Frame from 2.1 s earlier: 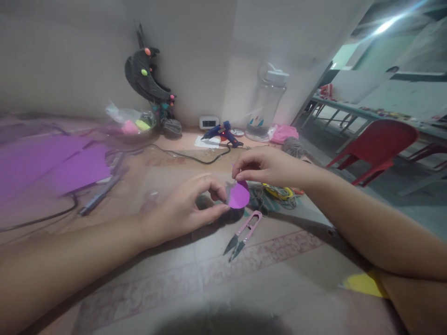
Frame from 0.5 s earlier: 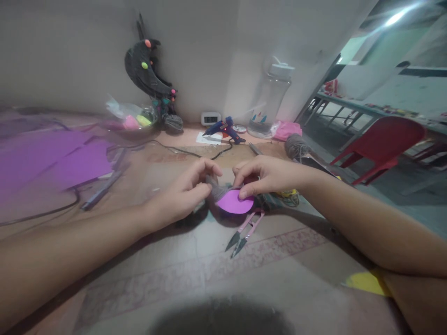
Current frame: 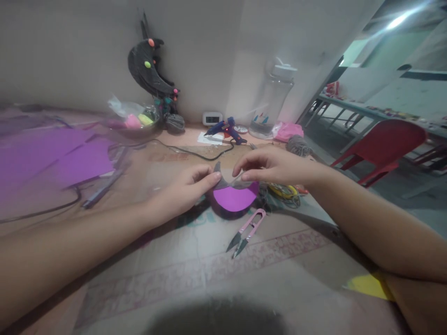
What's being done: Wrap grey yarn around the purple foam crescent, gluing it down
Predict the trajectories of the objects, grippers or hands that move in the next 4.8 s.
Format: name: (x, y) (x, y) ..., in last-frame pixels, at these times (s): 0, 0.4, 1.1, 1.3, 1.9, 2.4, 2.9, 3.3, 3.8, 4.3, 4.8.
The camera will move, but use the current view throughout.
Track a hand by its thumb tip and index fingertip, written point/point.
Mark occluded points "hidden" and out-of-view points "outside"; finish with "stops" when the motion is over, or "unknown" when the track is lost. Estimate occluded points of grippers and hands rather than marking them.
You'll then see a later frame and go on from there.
purple foam crescent: (234, 199) (235, 201) (240, 206) (239, 207) (240, 209) (242, 213) (243, 212) (242, 202) (238, 192) (242, 190) (242, 179)
grey yarn strand: (264, 195) (247, 180) (232, 190) (230, 188) (232, 189) (231, 191) (232, 191) (232, 185) (227, 178) (227, 179) (237, 169)
left hand: (222, 174)/(211, 189) (222, 173)/(213, 188) (223, 177)/(210, 192) (224, 179)/(209, 192) (225, 179)/(212, 193) (227, 184)/(209, 197) (227, 183)/(210, 196) (226, 178)/(213, 192) (220, 171)/(211, 185) (220, 170)/(212, 184) (217, 169)/(218, 163)
right hand: (241, 180)/(235, 179) (246, 172)/(241, 169) (237, 182)/(229, 173) (233, 190)/(231, 184) (233, 196)/(230, 185) (232, 196)/(236, 196) (233, 193)/(235, 197) (234, 188)/(234, 186) (241, 192)/(235, 178) (248, 179)/(245, 191) (243, 175)/(247, 197)

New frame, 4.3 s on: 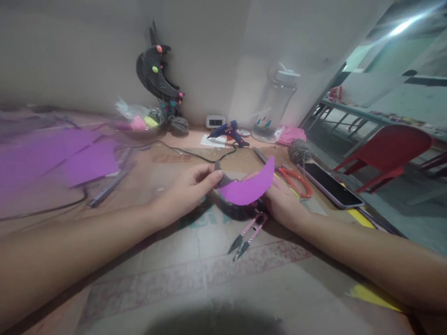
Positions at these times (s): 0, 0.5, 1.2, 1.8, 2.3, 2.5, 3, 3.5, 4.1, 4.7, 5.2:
purple foam crescent: (244, 193) (245, 182) (245, 182) (245, 183) (245, 181) (243, 186) (244, 192) (246, 202) (248, 208) (246, 200) (242, 183)
grey yarn strand: (230, 181) (239, 172) (240, 173) (240, 175) (239, 172) (233, 178) (233, 180) (235, 188) (236, 192) (235, 188) (231, 173)
left hand: (223, 172)/(215, 186) (221, 172)/(221, 166) (225, 181)/(229, 172) (226, 182)/(229, 175) (222, 171)/(221, 163) (222, 170)/(218, 179) (223, 174)/(218, 183) (228, 181)/(220, 191) (230, 188)/(222, 197) (228, 182)/(227, 190) (220, 170)/(215, 179)
right hand: (250, 182)/(247, 194) (246, 178)/(250, 200) (246, 178)/(249, 198) (245, 179)/(250, 199) (244, 181)/(251, 202) (237, 195)/(239, 200) (246, 195)/(235, 177) (238, 189)/(238, 188) (238, 188)/(240, 191) (238, 186)/(239, 192) (251, 196)/(244, 185)

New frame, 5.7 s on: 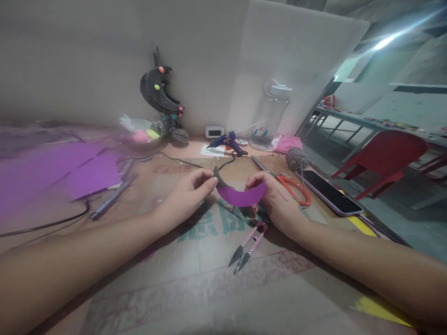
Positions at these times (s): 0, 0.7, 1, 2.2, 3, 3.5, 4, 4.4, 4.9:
purple foam crescent: (240, 198) (239, 193) (239, 193) (229, 204) (226, 206) (227, 206) (227, 210) stops
grey yarn strand: (257, 208) (238, 183) (239, 184) (238, 201) stops
left hand: (218, 180)/(216, 183) (220, 182)/(217, 192) (223, 185)/(217, 196) (220, 179)/(220, 186) (221, 180)/(218, 188) (222, 182)/(219, 191) (223, 185)/(223, 191) (224, 186)/(222, 194) (225, 189)/(222, 196)
right hand: (261, 182)/(249, 187) (248, 182)/(252, 187) (248, 181)/(249, 184) (244, 204)/(241, 198) (241, 192)/(241, 199) (246, 160)/(242, 149) (228, 148)/(231, 145) (231, 145)/(233, 142) (224, 148)/(226, 146)

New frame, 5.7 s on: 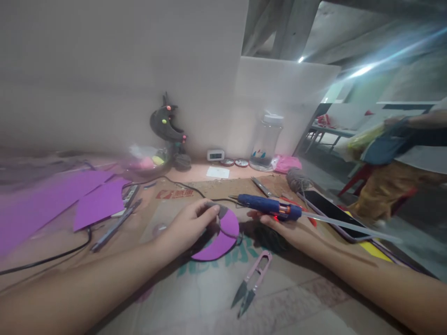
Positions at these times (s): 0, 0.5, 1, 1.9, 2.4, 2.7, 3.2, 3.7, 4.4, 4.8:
blue hot glue gun: (269, 207) (260, 229) (258, 230) (259, 230) (261, 226) (261, 224) (264, 222) (265, 220) (266, 197) (242, 168)
right hand: (260, 217)/(255, 216) (251, 240)/(264, 237) (252, 241)/(264, 238) (251, 240)/(262, 236) (252, 235)/(266, 235) (251, 233)/(267, 233) (253, 228)/(264, 229) (254, 225)/(266, 227) (261, 207)/(261, 199) (242, 178)/(245, 180)

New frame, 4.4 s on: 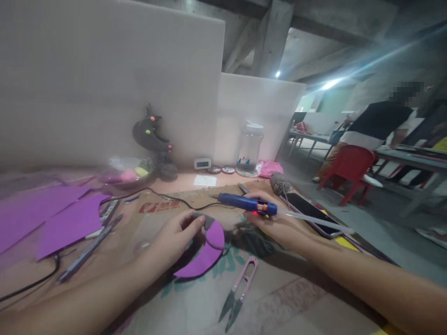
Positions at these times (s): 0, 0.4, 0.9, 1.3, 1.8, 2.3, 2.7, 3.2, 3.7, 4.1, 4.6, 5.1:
purple foam crescent: (212, 248) (212, 248) (213, 249) (211, 243) (208, 235) (209, 243) (212, 246) (213, 256) (215, 260) (216, 263) (215, 265) (216, 255)
blue hot glue gun: (248, 204) (226, 176) (215, 171) stops
grey yarn strand: (223, 248) (223, 248) (223, 248) (223, 248) (221, 231) (223, 225) (224, 221) (225, 224) (224, 227) (225, 229) (224, 228) (233, 223)
left hand: (208, 217)/(204, 229) (208, 218)/(204, 231) (208, 218)/(204, 231) (204, 213)/(199, 227) (200, 207)/(195, 221) (202, 213)/(198, 227) (204, 216)/(201, 229) (209, 224)/(204, 237) (211, 228)/(208, 242) (213, 230)/(209, 245) (213, 230)/(208, 245) (210, 223)/(207, 235)
right hand: (246, 213)/(245, 205) (227, 185)/(231, 186) (217, 177)/(219, 174) (228, 175)/(227, 169) (221, 237)/(216, 218) (229, 224)/(229, 229) (228, 219)/(230, 223) (227, 219)/(228, 223) (227, 221)/(228, 225) (227, 222)/(227, 226) (227, 223)/(226, 228) (236, 210)/(233, 206)

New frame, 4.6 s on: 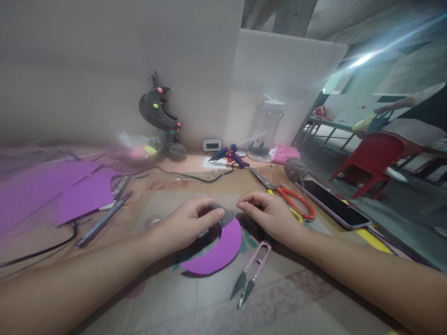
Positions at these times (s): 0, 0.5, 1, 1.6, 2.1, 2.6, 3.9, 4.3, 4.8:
purple foam crescent: (227, 245) (227, 236) (228, 230) (227, 228) (231, 233) (236, 237) (233, 225) (231, 219) (232, 213)
grey yarn strand: (236, 210) (246, 206) (236, 206) (236, 204) (237, 209) (234, 206) (238, 200) (238, 198) (241, 201)
left hand: (225, 210)/(219, 225) (222, 203)/(218, 215) (222, 202)/(219, 212) (221, 200)/(218, 209) (224, 203)/(219, 212) (226, 210)/(221, 218) (218, 198)/(215, 208) (219, 195)/(215, 204) (220, 199)/(215, 210)
right hand: (239, 205)/(238, 210) (250, 193)/(246, 188) (236, 215)/(239, 225) (237, 213)/(240, 222) (237, 214)/(239, 224) (231, 220)/(228, 219) (241, 198)/(246, 216) (236, 211)/(237, 214) (246, 211)/(245, 213)

